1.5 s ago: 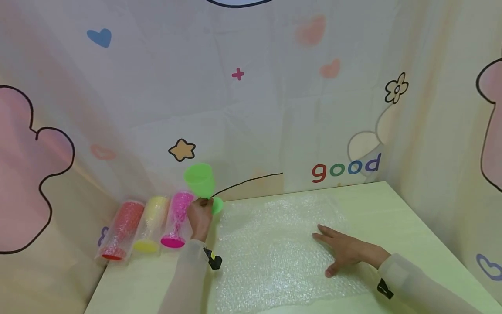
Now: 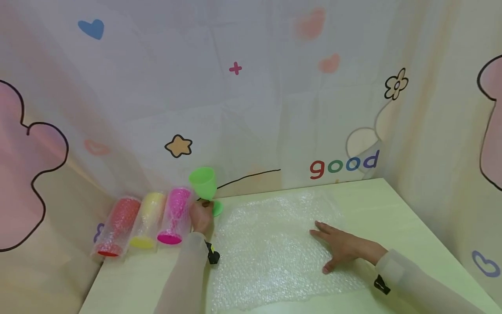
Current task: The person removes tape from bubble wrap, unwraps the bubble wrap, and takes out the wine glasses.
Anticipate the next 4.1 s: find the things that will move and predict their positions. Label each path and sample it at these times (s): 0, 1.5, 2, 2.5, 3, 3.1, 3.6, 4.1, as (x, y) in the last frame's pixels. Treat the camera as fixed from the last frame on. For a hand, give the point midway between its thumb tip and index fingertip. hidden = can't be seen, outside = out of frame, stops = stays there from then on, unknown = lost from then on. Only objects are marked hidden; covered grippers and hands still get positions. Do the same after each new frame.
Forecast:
left hand: (218, 199) (219, 200) (219, 205) (214, 209) (191, 207) (187, 206) (180, 205) (187, 208)

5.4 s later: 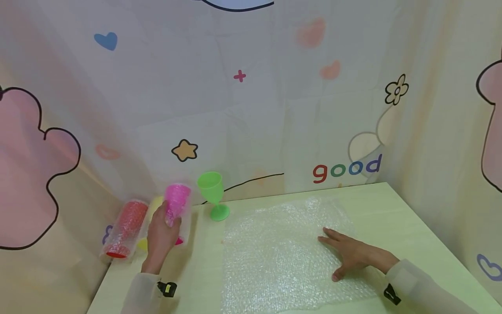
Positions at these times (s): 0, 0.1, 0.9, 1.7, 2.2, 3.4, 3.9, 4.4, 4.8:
pink plastic wine glass: (175, 210) (172, 208) (196, 193) (253, 220) (264, 234) (275, 242) (279, 241) stops
small bubble wrap sheet: (178, 214) (176, 212) (199, 198) (256, 224) (266, 238) (276, 245) (279, 244) stops
left hand: (180, 205) (178, 204) (199, 195) (249, 214) (259, 223) (268, 230) (275, 234) (280, 236) (284, 238)

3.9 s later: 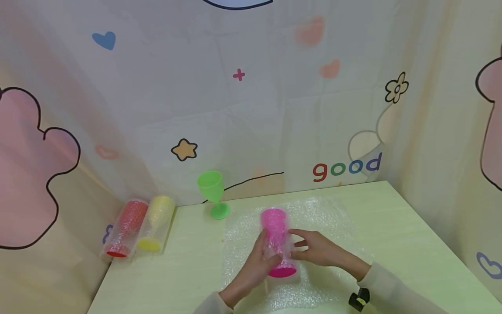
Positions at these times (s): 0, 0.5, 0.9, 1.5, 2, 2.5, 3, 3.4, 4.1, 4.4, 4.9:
small bubble wrap sheet: (279, 243) (282, 244) (282, 244) (285, 244) (288, 246) stops
left hand: (274, 233) (280, 235) (284, 237) (282, 237) (282, 239) (287, 227) (284, 228) (282, 228) (291, 225) (289, 228) unknown
right hand: (287, 237) (288, 236) (287, 236) (292, 228) (297, 226) (293, 213) (288, 210) (289, 209) (288, 207) (289, 208) (294, 209)

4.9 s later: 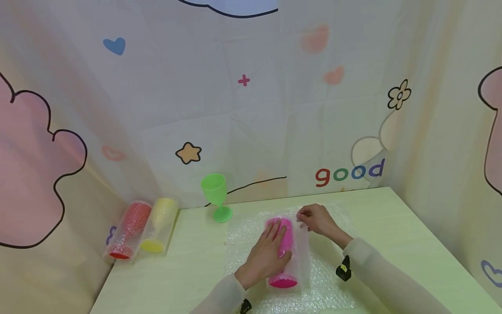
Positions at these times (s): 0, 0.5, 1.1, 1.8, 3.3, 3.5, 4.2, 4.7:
pink plastic wine glass: (283, 248) (282, 249) (277, 250) (276, 251) (279, 251) (278, 251) (277, 251) (273, 251)
right hand: (297, 213) (301, 213) (289, 212) (294, 210) (299, 219) (298, 232) (298, 247) (299, 250)

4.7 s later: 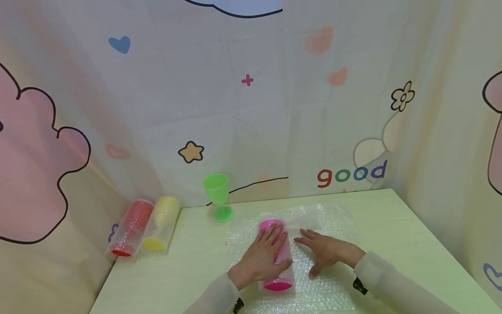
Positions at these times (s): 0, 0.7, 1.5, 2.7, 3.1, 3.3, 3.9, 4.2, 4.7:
pink plastic wine glass: (275, 251) (270, 251) (268, 251) (256, 252) (253, 253) (252, 253) (252, 253) (248, 254) (241, 254)
small bubble wrap sheet: (294, 250) (291, 252) (292, 251) (283, 251) (281, 251) (280, 251) (284, 251) (281, 251) (275, 251)
left hand: (289, 239) (277, 238) (297, 236) (270, 240) (263, 241) (261, 240) (282, 238) (273, 239) (257, 241)

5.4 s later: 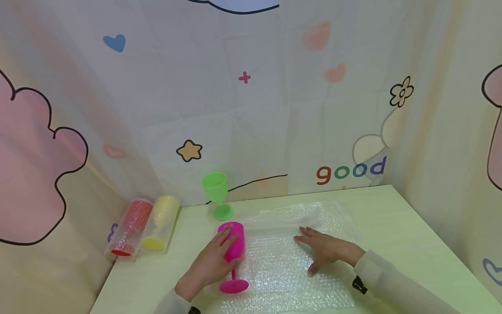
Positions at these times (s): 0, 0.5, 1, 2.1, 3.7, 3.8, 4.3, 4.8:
pink plastic wine glass: (232, 253) (231, 253) (231, 252) (234, 254) (202, 222) (198, 220) (190, 208) (183, 199)
left hand: (242, 241) (234, 239) (230, 254) (239, 267) (218, 236) (215, 234) (208, 223) (201, 213)

